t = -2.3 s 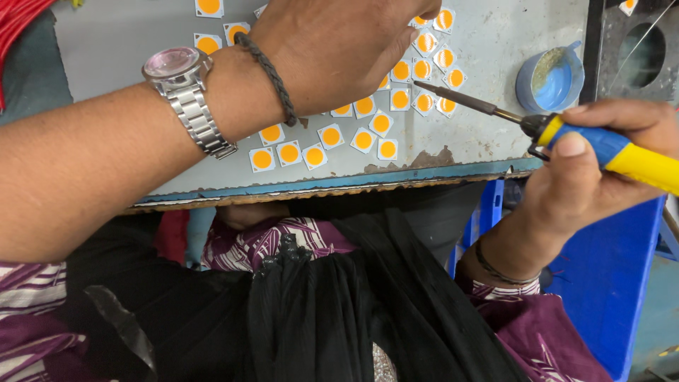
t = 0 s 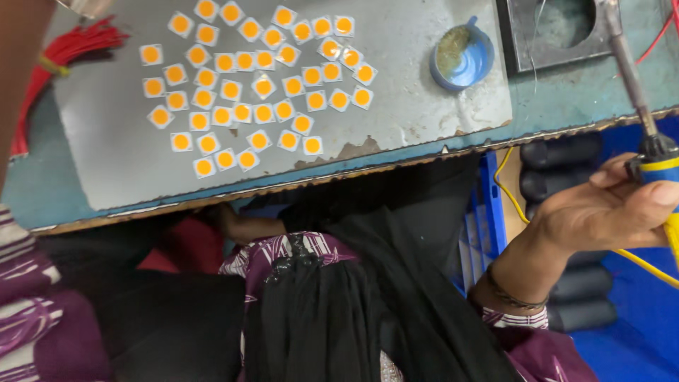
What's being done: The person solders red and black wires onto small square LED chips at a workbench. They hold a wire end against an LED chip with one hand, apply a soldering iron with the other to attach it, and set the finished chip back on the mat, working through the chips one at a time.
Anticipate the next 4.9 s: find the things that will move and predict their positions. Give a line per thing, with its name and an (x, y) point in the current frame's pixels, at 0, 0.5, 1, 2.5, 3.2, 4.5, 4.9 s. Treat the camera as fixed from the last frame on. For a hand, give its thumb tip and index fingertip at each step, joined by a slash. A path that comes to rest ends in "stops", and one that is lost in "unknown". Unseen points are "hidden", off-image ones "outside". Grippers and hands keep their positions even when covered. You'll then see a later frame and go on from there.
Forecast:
length of silver solder wire: hidden hidden hidden hidden (320, 236) (324, 220) (322, 235)
right hand: (665, 190)/(634, 184) outside outside/(668, 4) (318, 268)/(305, 258) (340, 230)/(341, 220) (342, 211)/(345, 208) (333, 237)/(336, 235)

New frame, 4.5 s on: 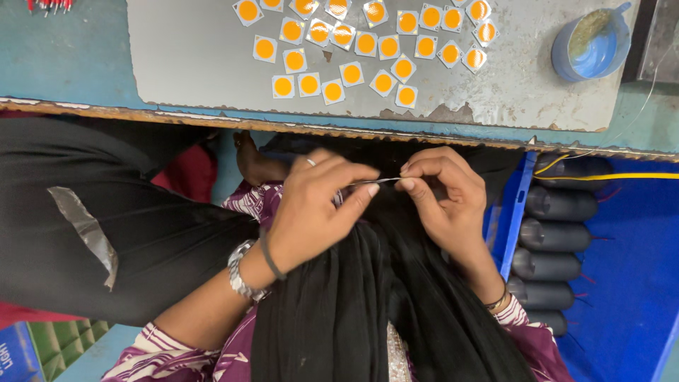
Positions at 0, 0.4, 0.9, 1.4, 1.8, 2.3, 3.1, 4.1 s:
length of silver solder wire: (386, 180) (385, 195) hidden hidden hidden hidden hidden (284, 204)
left hand: (371, 193)/(371, 176) (369, 212)/(379, 189) (363, 206)/(363, 194) (358, 180)/(359, 178) (356, 185)/(362, 169) (351, 184)/(358, 166) (343, 199)/(349, 187) (126, 187)/(115, 199)
right hand: (403, 176)/(408, 173) (389, 200)/(397, 198) (356, 220)/(348, 194) (363, 185)/(355, 191) (366, 188)/(359, 195) (364, 189)/(357, 193) (354, 201)/(352, 208) (452, 202)/(441, 204)

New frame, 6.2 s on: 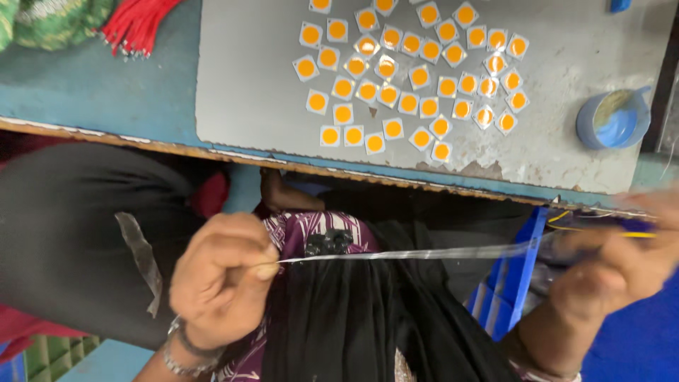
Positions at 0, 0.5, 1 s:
length of silver solder wire: (412, 254) (375, 229) (334, 273)
left hand: (276, 256)/(265, 253) (230, 235)/(222, 235) (173, 273)/(159, 266)

